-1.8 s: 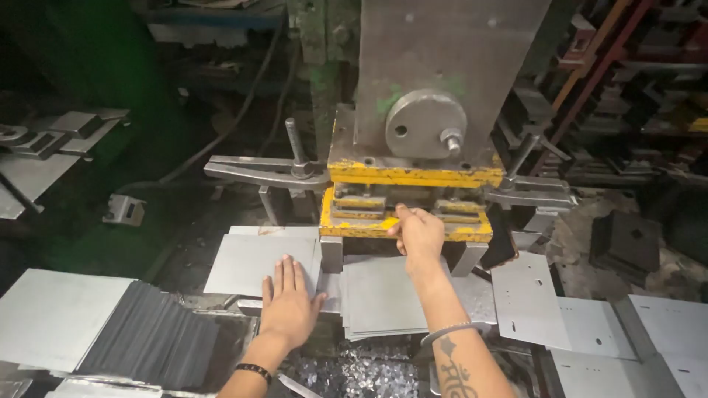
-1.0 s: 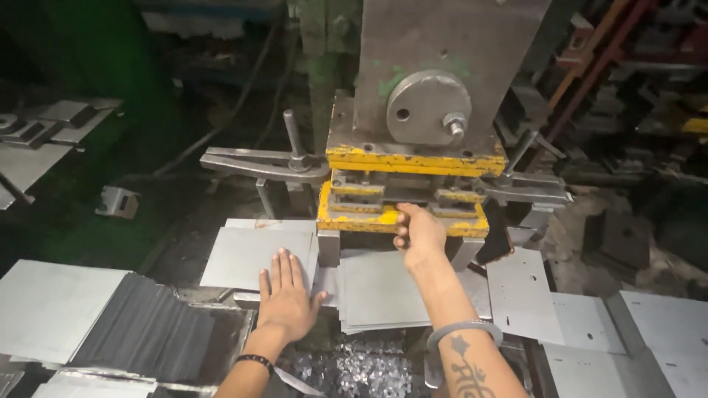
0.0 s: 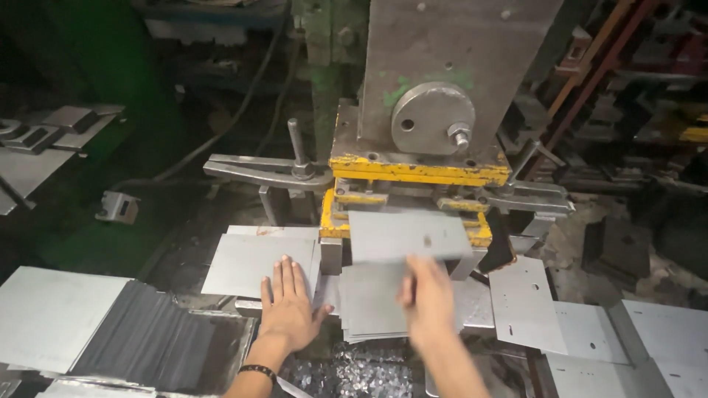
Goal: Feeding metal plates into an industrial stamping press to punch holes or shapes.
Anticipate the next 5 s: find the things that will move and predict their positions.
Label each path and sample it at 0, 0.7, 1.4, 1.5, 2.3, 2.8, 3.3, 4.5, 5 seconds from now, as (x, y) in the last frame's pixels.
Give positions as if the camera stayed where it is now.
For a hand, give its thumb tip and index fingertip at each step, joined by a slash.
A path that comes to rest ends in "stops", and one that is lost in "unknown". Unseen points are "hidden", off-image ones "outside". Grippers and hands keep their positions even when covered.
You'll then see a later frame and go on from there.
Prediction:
grey metal plate: (409, 235) (401, 295) (395, 300) (395, 300) (395, 300) (395, 300) hidden hidden hidden
grey metal plate: (260, 265) (257, 275) (409, 241) (404, 231) (407, 215) (409, 216) (410, 262) (396, 301) (396, 301)
grey metal plate: hidden (272, 263) (272, 263) (272, 263) (272, 263) (272, 263) (272, 263) (436, 248) (415, 220)
left hand: (328, 306)/(291, 263) (292, 310)/(301, 282) (347, 249)/(357, 239) (347, 241)/(349, 234) (330, 303)/(292, 259) (316, 299)/(294, 259) (311, 301)/(293, 260) (352, 248)/(367, 249) (287, 244)/(301, 239)
right hand: (411, 259)/(415, 266) (406, 323)/(396, 341) (401, 273)/(389, 275) (402, 249)/(391, 257) (403, 209)/(398, 221) (404, 211)/(402, 219) (410, 300)/(411, 311) (409, 266)/(399, 272) (398, 216)/(391, 219)

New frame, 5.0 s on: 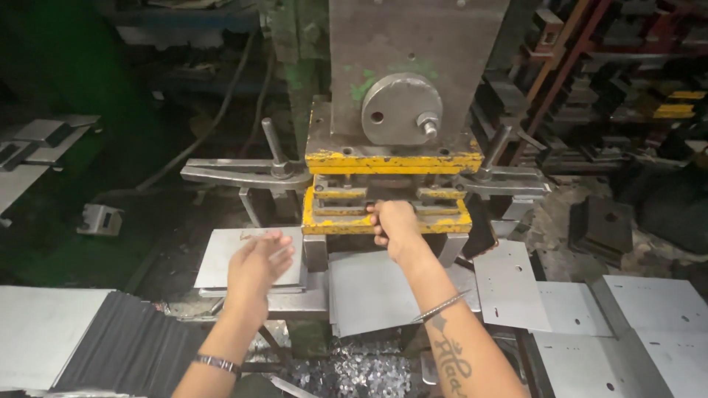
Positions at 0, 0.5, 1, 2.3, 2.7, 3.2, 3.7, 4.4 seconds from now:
grey metal plate: (386, 208) (387, 205) (386, 206) (390, 287) (361, 305) stops
grey metal plate: (243, 256) (243, 256) (243, 256) (253, 258) (397, 300) (384, 208) stops
left hand: (267, 243)/(281, 237) (309, 287)/(282, 251) (309, 289)/(280, 252) (251, 268)/(251, 255) (317, 261)/(327, 264) (317, 230)/(326, 226) (272, 233)/(274, 233) (305, 291)/(285, 261)
right hand: (377, 206)/(371, 211) (387, 200)/(376, 207) (383, 203)/(376, 208) (398, 323)/(392, 344) (382, 323)/(373, 318) (379, 213)/(372, 216) (377, 203)/(373, 204) (382, 201)/(376, 205)

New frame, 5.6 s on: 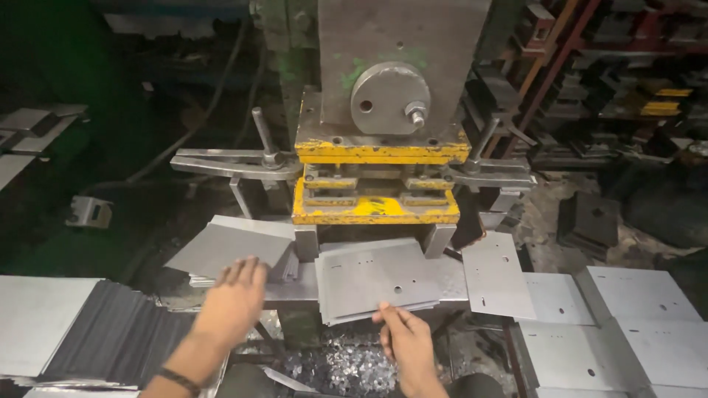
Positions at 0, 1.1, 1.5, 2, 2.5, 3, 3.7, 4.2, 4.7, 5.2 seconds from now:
grey metal plate: (377, 280) (362, 279) (362, 279) (362, 279) (362, 279) hidden hidden hidden hidden hidden
grey metal plate: (229, 253) (375, 196) (368, 197) (371, 195) (374, 206) (372, 274) (363, 278) stops
grey metal plate: (254, 227) (254, 227) (254, 227) (254, 227) (254, 227) (254, 227) (260, 278) (372, 218) (371, 196) (367, 196)
left hand: (251, 288)/(257, 265) (280, 226)/(294, 218) (261, 222)/(267, 223) (272, 287)/(268, 257) (272, 290)/(267, 264) (290, 263)/(263, 232) (228, 213)/(235, 216) (312, 231)/(321, 226) (294, 232)/(303, 226) (299, 262)/(267, 238)
right hand: (388, 307)/(378, 318) (362, 194)/(360, 198) (365, 192)/(362, 201) (368, 191)/(365, 200) (376, 219)/(385, 230) (378, 302)/(375, 322) (364, 323)/(360, 343) (363, 248)/(356, 257) (359, 199)/(356, 204) (366, 192)/(361, 202)

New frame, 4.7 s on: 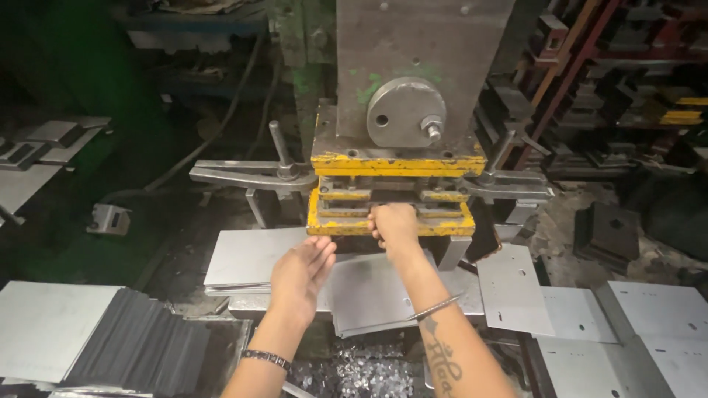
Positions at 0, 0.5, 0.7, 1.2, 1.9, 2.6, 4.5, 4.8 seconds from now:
grey metal plate: (389, 210) (386, 211) (388, 211) (388, 211) (388, 208) (387, 288) hidden hidden
grey metal plate: (256, 258) (256, 258) (256, 258) (256, 258) (256, 258) (240, 261) (247, 266) (247, 266)
left hand: (310, 244)/(318, 238) (313, 274)/(282, 249) (315, 290)/(285, 256) (316, 288)/(285, 254) (316, 289)/(285, 255) (270, 280)/(269, 263) (357, 287)/(353, 267) (355, 295)/(347, 268)
right hand: (374, 212)/(371, 217) (381, 205)/(376, 214) (383, 206)/(378, 215) (384, 204)/(377, 214) (389, 201)/(385, 206) (401, 318)/(397, 344) (412, 361)/(409, 348) unknown

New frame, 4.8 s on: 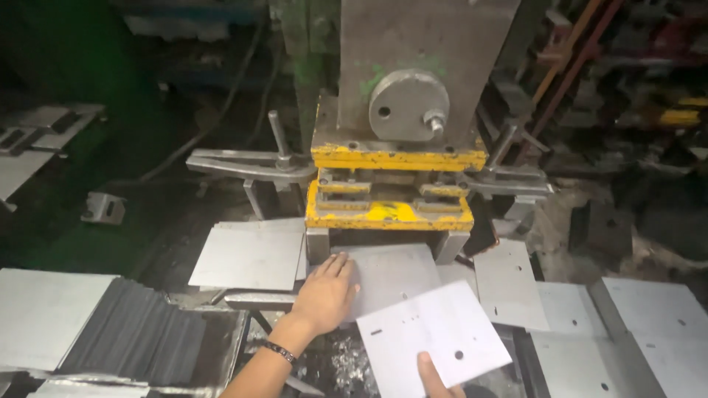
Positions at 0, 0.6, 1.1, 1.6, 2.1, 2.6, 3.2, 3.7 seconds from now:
bunch of punched metal plates: (417, 330) (408, 329) (400, 318) (438, 310) (399, 269) (393, 267) (404, 290) (367, 300)
left hand: (355, 289)/(347, 262) (340, 303)/(346, 287) (317, 283)/(314, 277) (376, 290)/(376, 271) (378, 274)/(376, 250) (378, 274)/(372, 247) (391, 278)/(391, 267) (362, 249)/(389, 223)

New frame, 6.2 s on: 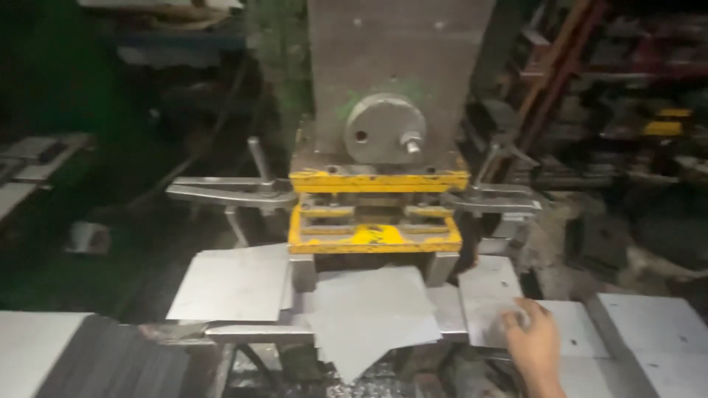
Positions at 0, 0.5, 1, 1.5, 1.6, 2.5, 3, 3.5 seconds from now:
loose pile of metal plates: (371, 315) (371, 315) (371, 315) (379, 314) (377, 312) (380, 321) (387, 343) (388, 345)
right hand: (510, 315)/(522, 301) (518, 321)/(532, 309) (501, 348)/(517, 335) (393, 357)/(384, 359) (383, 339)/(371, 342) (391, 333)/(386, 325) (395, 344)/(397, 338) (396, 353)/(405, 329)

